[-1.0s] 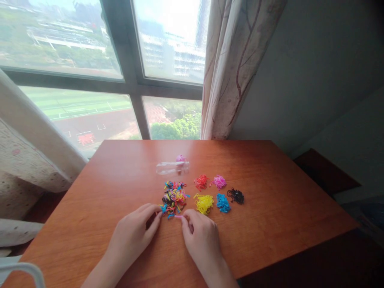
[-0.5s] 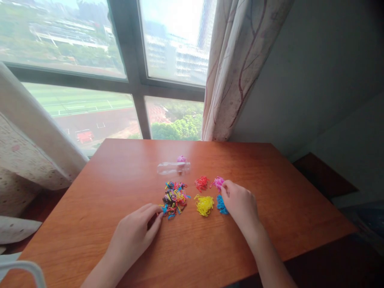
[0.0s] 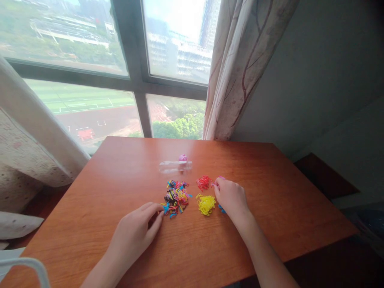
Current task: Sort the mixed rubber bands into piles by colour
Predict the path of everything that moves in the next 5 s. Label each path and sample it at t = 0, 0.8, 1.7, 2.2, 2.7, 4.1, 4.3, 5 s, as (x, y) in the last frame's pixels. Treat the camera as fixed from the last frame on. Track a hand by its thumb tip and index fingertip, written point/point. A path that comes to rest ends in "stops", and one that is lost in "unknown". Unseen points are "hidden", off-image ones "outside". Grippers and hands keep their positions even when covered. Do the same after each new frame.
pink rubber band: (213, 185) (215, 184) (225, 178) hidden hidden hidden hidden hidden
left hand: (161, 214)/(163, 218) (162, 214)/(163, 217) (163, 215)/(163, 217) (162, 214)/(164, 214) (163, 214)/(163, 215) (165, 212)/(161, 219) (165, 213)/(163, 218) (168, 212)/(171, 209)
right hand: (217, 185)/(218, 188) (220, 185)/(220, 187) (228, 177)/(226, 178) (210, 196)/(206, 197) (189, 220)/(186, 225) stops

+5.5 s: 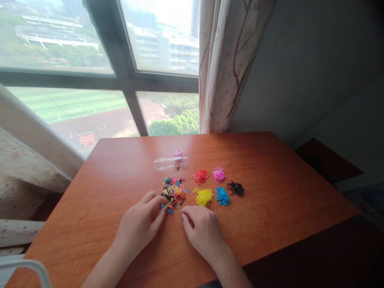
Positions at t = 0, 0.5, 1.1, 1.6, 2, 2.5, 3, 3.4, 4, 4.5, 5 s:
red rubber band: hidden hidden (169, 200) (194, 172) (197, 170) hidden hidden hidden hidden hidden hidden
blue rubber band: (170, 212) (170, 212) (170, 212) (170, 212) (170, 212) (170, 212) (171, 211) (198, 206) (230, 199) (227, 198) hidden
left hand: (165, 207)/(168, 206) (162, 210)/(168, 206) (167, 202)/(169, 204) (195, 171)/(196, 173) (196, 167)/(197, 169) (159, 203)/(161, 203) (158, 216)/(159, 218) stops
right hand: (187, 215)/(183, 219) (187, 215)/(183, 219) (186, 215)/(182, 219) (187, 216)/(181, 218) (187, 216)/(181, 218) (186, 215)/(182, 219) (178, 213)/(176, 217) (204, 208)/(201, 211) (234, 200)/(234, 202) (231, 198)/(229, 199) (227, 202)/(223, 203)

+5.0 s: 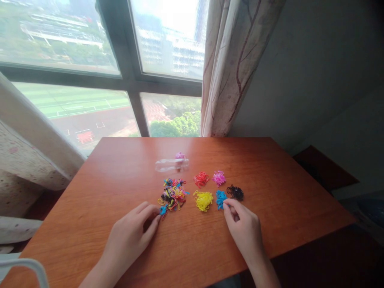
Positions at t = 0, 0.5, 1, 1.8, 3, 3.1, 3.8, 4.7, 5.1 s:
blue rubber band: (163, 210) (163, 215) (170, 215) (187, 230) (220, 209) (223, 207) (221, 206) hidden hidden
yellow rubber band: hidden (161, 210) (165, 214) (198, 200) hidden hidden hidden hidden hidden
left hand: (159, 217)/(159, 219) (160, 217)/(162, 218) (165, 218)/(167, 219) (192, 204)/(195, 208) (173, 210)/(177, 211) (168, 211)/(172, 211) (153, 218)/(155, 218) (157, 219)/(159, 219) (161, 218)/(165, 218)
right hand: (226, 205)/(223, 206) (186, 223)/(181, 224) (175, 219)/(173, 220) (192, 232)/(187, 234) (224, 213)/(221, 214) (226, 211)/(223, 212) (224, 209)/(225, 212) (206, 218)/(205, 223) (177, 227)/(176, 227)

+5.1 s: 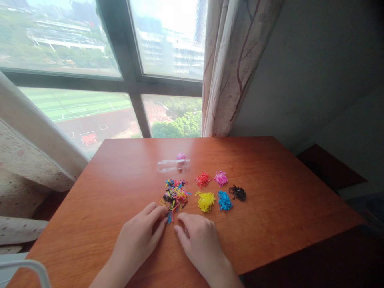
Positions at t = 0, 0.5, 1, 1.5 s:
red rubber band: (175, 216) (175, 215) (205, 180) hidden
right hand: (180, 228)/(179, 228) (183, 219)/(180, 224) (211, 179)/(209, 180) (204, 190)/(201, 191)

